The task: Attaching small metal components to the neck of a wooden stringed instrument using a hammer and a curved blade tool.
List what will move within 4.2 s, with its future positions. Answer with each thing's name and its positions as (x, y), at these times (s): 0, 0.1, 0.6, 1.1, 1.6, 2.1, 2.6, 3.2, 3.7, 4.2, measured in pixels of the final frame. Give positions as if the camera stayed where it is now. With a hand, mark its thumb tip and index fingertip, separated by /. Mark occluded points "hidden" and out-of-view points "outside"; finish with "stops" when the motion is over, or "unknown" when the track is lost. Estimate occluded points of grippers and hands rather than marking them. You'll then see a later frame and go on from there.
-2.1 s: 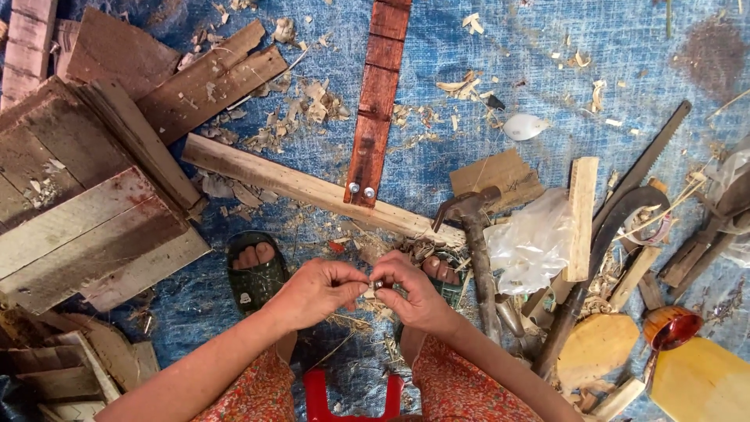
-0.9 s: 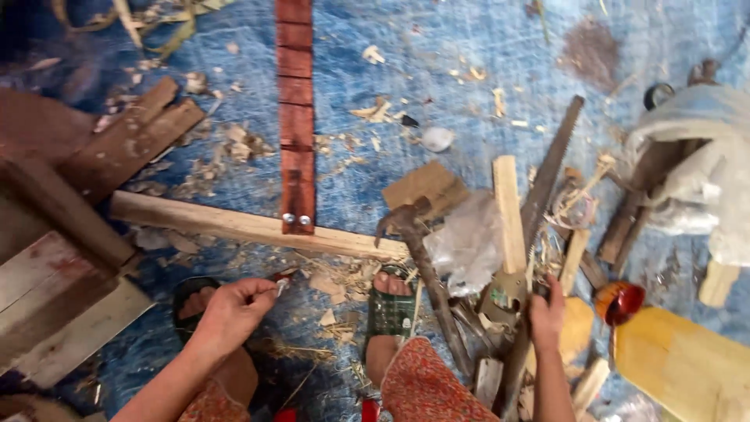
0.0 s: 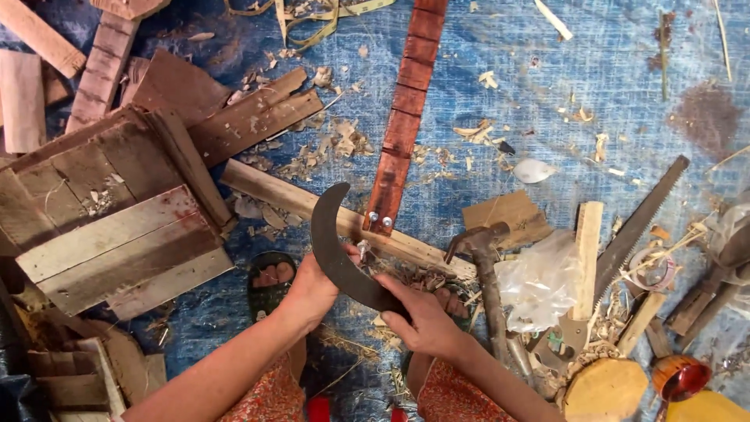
curved sickle blade with handle: (361, 287) (360, 282) (365, 273) (410, 237) (446, 262) (420, 303) (568, 297) (577, 290) stops
small metal screw: (362, 250) (365, 250) (376, 264) (383, 272) (390, 280) (397, 288) (365, 283) (384, 286) (385, 290) (393, 293)
left hand: (355, 264)/(362, 262) (355, 270)/(362, 264) (352, 260)/(353, 286) (363, 315)/(389, 321) (160, 341)/(159, 328) (380, 298)/(395, 271) (366, 288)/(374, 272) (380, 296)/(385, 271) (380, 297)/(384, 282) (383, 300)/(391, 292)
right hand: (389, 318)/(376, 275) (387, 317)/(380, 260) (374, 304)/(381, 252) (405, 276)/(424, 243) (451, 294)/(448, 257) (412, 325)/(388, 272) (562, 285)/(583, 270) (414, 306)/(411, 283) (396, 306)/(395, 311) (421, 302)/(423, 282)

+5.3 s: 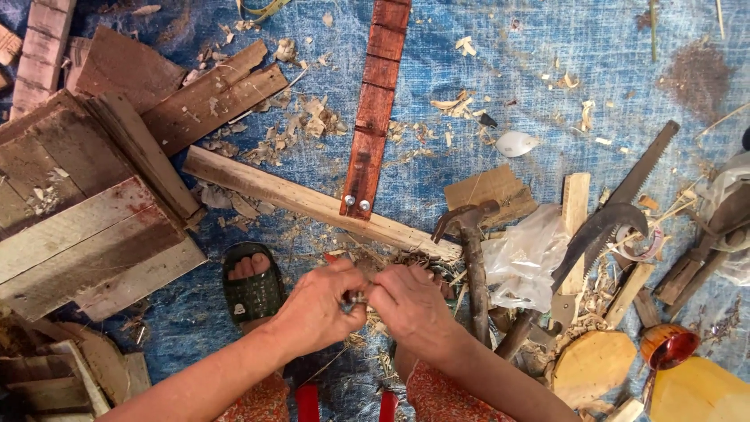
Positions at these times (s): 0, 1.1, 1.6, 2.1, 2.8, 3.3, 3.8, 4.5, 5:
curved sickle blade with handle: (565, 267) (561, 270) (662, 339) (609, 280) (379, 269) (388, 278) (375, 279) (385, 366) (308, 352)
small metal screw: (356, 299) (351, 257) (344, 253) (349, 276) (358, 317) (373, 327) (358, 329) (335, 291) hidden
left hand: (355, 306)/(363, 299) (345, 263)/(351, 261) (334, 255)/(339, 256) (327, 283)/(329, 285) (351, 315)/(359, 299) (356, 330)/(382, 319) (348, 325)/(345, 326) (334, 298)/(327, 302) (330, 328)/(325, 329)
right hand: (375, 292)/(371, 290) (539, 296)/(569, 274) (620, 349)/(659, 315) (497, 386)/(473, 339) (394, 313)/(387, 315) (398, 321)/(392, 320) (386, 325)/(376, 310) (365, 356)/(342, 312) (330, 390)/(369, 301)

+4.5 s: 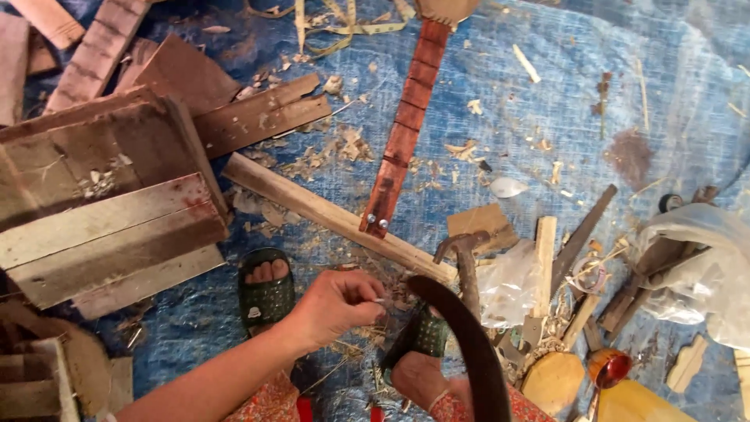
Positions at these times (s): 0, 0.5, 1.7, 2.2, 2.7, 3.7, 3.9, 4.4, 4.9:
curved sickle blade with handle: (480, 352) (381, 351) (426, 321) (487, 337) (500, 332) (522, 323) stops
small metal screw: (380, 301) hidden (378, 361) (354, 268) (364, 262) (384, 249) (385, 273) (387, 288) (380, 303)
left hand: (378, 309)/(372, 311) (382, 334)/(380, 334) (386, 357)/(386, 362) (346, 275)/(345, 271) (355, 291)/(356, 294) (380, 270)/(373, 261) (387, 278)/(383, 268) (384, 279)/(380, 275) (373, 316)/(372, 311)
right hand: (433, 354)/(397, 319) (389, 390)/(403, 315) (423, 346)/(432, 321) (510, 398)/(492, 362) outside (407, 288)/(412, 265) (391, 286)/(390, 271) (398, 287)/(389, 287) (388, 316)/(384, 315)

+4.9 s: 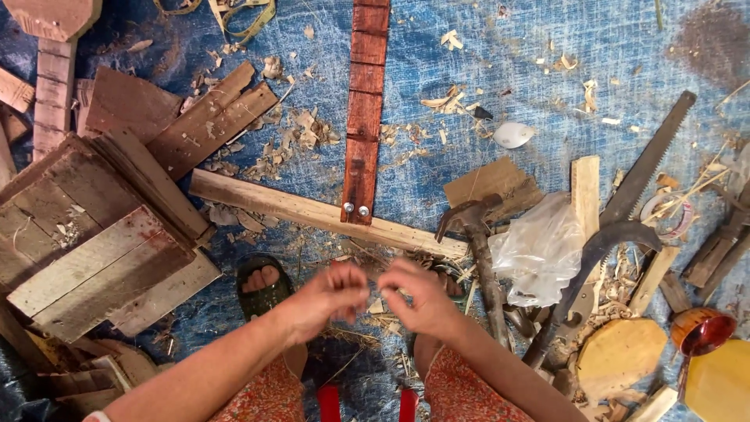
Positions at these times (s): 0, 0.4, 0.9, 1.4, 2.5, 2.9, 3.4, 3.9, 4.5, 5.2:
small metal screw: (374, 280) (373, 292) (372, 295) (364, 293) (377, 289) (359, 302) (371, 287) (373, 292) (380, 316) (364, 262)
left hand: (367, 294)/(369, 289) (365, 287)/(365, 283) (375, 307)/(372, 287) (371, 308)/(371, 289) (375, 307)/(379, 288) (360, 312)/(367, 294) (368, 301)/(367, 281) (366, 304)/(371, 286) (372, 320)/(378, 326) (350, 265)/(354, 263)
right hand: (387, 291)/(381, 291) (379, 292)/(373, 293) (393, 293)/(388, 297) (415, 283)/(399, 278) (385, 300)/(386, 299) (437, 274)/(431, 273) (387, 293)/(380, 294) (391, 284)/(381, 287) (386, 302)/(387, 305) (557, 324)/(582, 313)

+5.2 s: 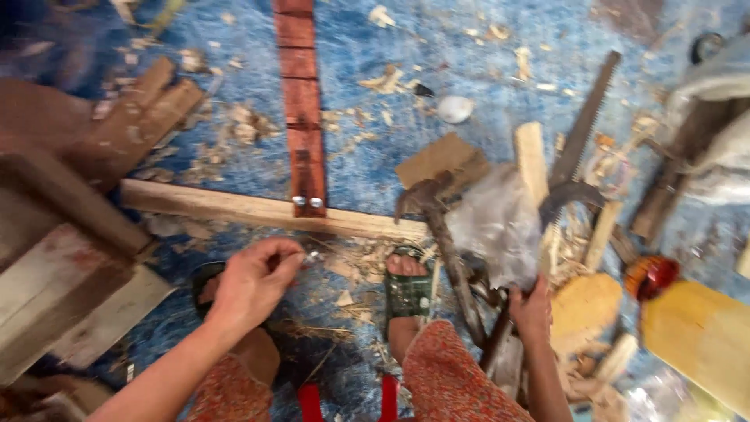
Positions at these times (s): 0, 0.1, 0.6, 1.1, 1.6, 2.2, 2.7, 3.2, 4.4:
curved sickle blade with handle: (541, 246) (531, 244) (594, 276) (313, 277) (308, 276) (318, 262) (310, 267) (321, 267) (323, 275)
small metal screw: (312, 257) (309, 251) (306, 248) (315, 263) (319, 252) (329, 246) (331, 259) (338, 262) (331, 258)
left hand: (297, 261)/(301, 259) (296, 256)/(300, 254) (295, 253)/(295, 249) (306, 266)/(306, 262) (308, 273)/(309, 268) (317, 275)/(322, 269) (330, 292)/(331, 294) (321, 291)/(329, 246) (318, 275)/(320, 273)
right hand: (515, 290)/(537, 276) (505, 289)/(532, 270) (547, 305)/(543, 258) (345, 299)/(326, 226) (332, 302)/(324, 238) (342, 294)/(333, 236) (341, 299)/(332, 248) (355, 297)/(334, 249) (338, 305)/(327, 243)

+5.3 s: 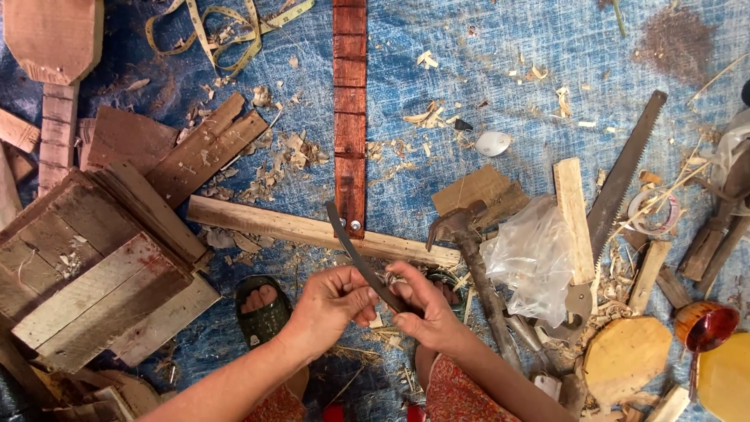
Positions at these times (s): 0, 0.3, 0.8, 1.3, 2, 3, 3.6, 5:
curved sickle blade with handle: (375, 284) (374, 286) (440, 259) (580, 295) (586, 295) stops
claw hammer: (477, 270) (477, 270) (477, 270) (477, 270) (477, 270) (507, 276) (457, 266) (419, 246)
small metal screw: (390, 279) (390, 283) hidden hidden hidden (354, 186) (375, 202) (382, 207)
left hand: (374, 293)/(375, 295) (389, 318)/(384, 321) (298, 342)/(292, 336) (454, 219)/(459, 216) (307, 187)/(301, 164) (355, 193)/(356, 179) (374, 215)/(377, 197) (383, 211)/(384, 200)
right hand: (392, 320)/(387, 266) (389, 323)/(389, 270) (445, 277)/(434, 247) (573, 304)/(584, 278) (496, 291)/(505, 264) (506, 288)/(508, 274) (437, 267)/(442, 240) (405, 247)/(407, 223)

